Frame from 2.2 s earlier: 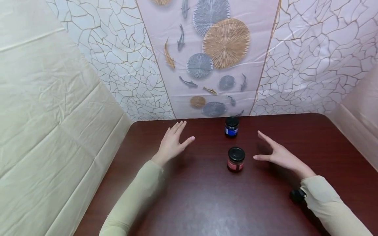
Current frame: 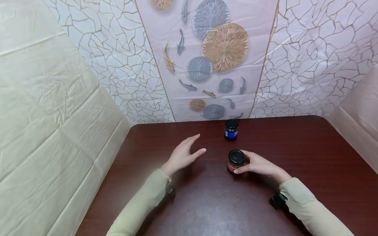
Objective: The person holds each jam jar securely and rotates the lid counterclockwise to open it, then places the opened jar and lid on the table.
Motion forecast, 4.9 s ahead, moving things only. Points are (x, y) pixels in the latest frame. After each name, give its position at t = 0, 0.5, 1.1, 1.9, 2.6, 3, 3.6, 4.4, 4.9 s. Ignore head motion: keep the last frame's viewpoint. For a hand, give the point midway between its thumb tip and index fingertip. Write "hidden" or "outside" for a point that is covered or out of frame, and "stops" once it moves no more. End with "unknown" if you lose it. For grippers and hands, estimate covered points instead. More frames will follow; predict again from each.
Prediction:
red-labeled jam jar with black lid: (236, 161) (238, 157) (242, 142) (245, 126) (244, 126) (244, 126) (240, 133) (235, 140) (230, 150)
left hand: (206, 141) (207, 143) (208, 145) (209, 146) (209, 146) (209, 146) (215, 137) (233, 135) (236, 147)
right hand: (236, 162) (237, 157) (240, 143) (243, 129) (241, 128) (241, 127) (237, 134) (233, 142) (230, 155)

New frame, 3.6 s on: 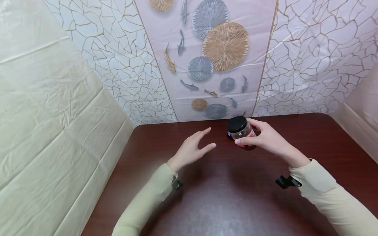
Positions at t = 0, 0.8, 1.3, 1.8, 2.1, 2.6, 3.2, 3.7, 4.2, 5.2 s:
red-labeled jam jar with black lid: (242, 132) (237, 139) (231, 149) (228, 154) (228, 151) (227, 145) (226, 140) (225, 138) (224, 145) (222, 154)
left hand: (216, 136) (234, 134) (237, 146) (235, 151) (235, 146) (233, 140) (232, 134) (231, 132) (232, 137) (229, 150)
right hand: (239, 133) (234, 141) (231, 154) (229, 158) (227, 155) (226, 149) (225, 141) (226, 136) (226, 149) (224, 159)

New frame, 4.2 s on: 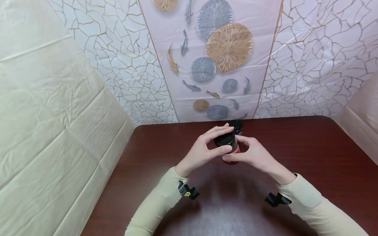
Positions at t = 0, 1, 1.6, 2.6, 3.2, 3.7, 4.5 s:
red-labeled jam jar with black lid: (227, 146) (225, 156) (223, 150) (220, 143) (225, 159) (221, 162) (222, 143)
left hand: (236, 138) (233, 152) (234, 143) (232, 134) (228, 152) (229, 155) (232, 137)
right hand: (228, 151) (227, 161) (226, 157) (219, 146) (227, 161) (224, 166) (223, 146)

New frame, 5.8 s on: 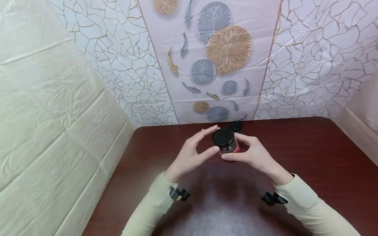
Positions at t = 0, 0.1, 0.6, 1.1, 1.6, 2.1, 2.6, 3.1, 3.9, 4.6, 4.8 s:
red-labeled jam jar with black lid: (226, 143) (227, 144) (224, 152) (226, 152) (228, 149) (228, 149) (227, 151) (225, 154) (225, 155) (225, 158) (225, 159)
left hand: (222, 137) (222, 137) (227, 146) (233, 147) (234, 144) (229, 143) (228, 146) (232, 150) (227, 151) (229, 155) (228, 156)
right hand: (227, 147) (227, 149) (225, 158) (226, 157) (228, 154) (228, 153) (227, 157) (227, 159) (226, 159) (225, 161) (225, 162)

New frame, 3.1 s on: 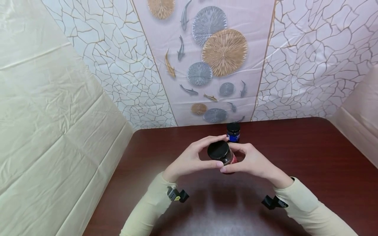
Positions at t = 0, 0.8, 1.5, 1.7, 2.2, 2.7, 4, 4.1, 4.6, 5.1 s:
red-labeled jam jar with black lid: (222, 155) (222, 156) (222, 159) (222, 160) (223, 160) (223, 164) (220, 165) stops
left hand: (228, 151) (224, 152) (225, 156) (225, 156) (225, 156) (224, 163) (222, 163) stops
right hand: (224, 160) (223, 160) (222, 162) (222, 163) (223, 163) (223, 166) (221, 168) stops

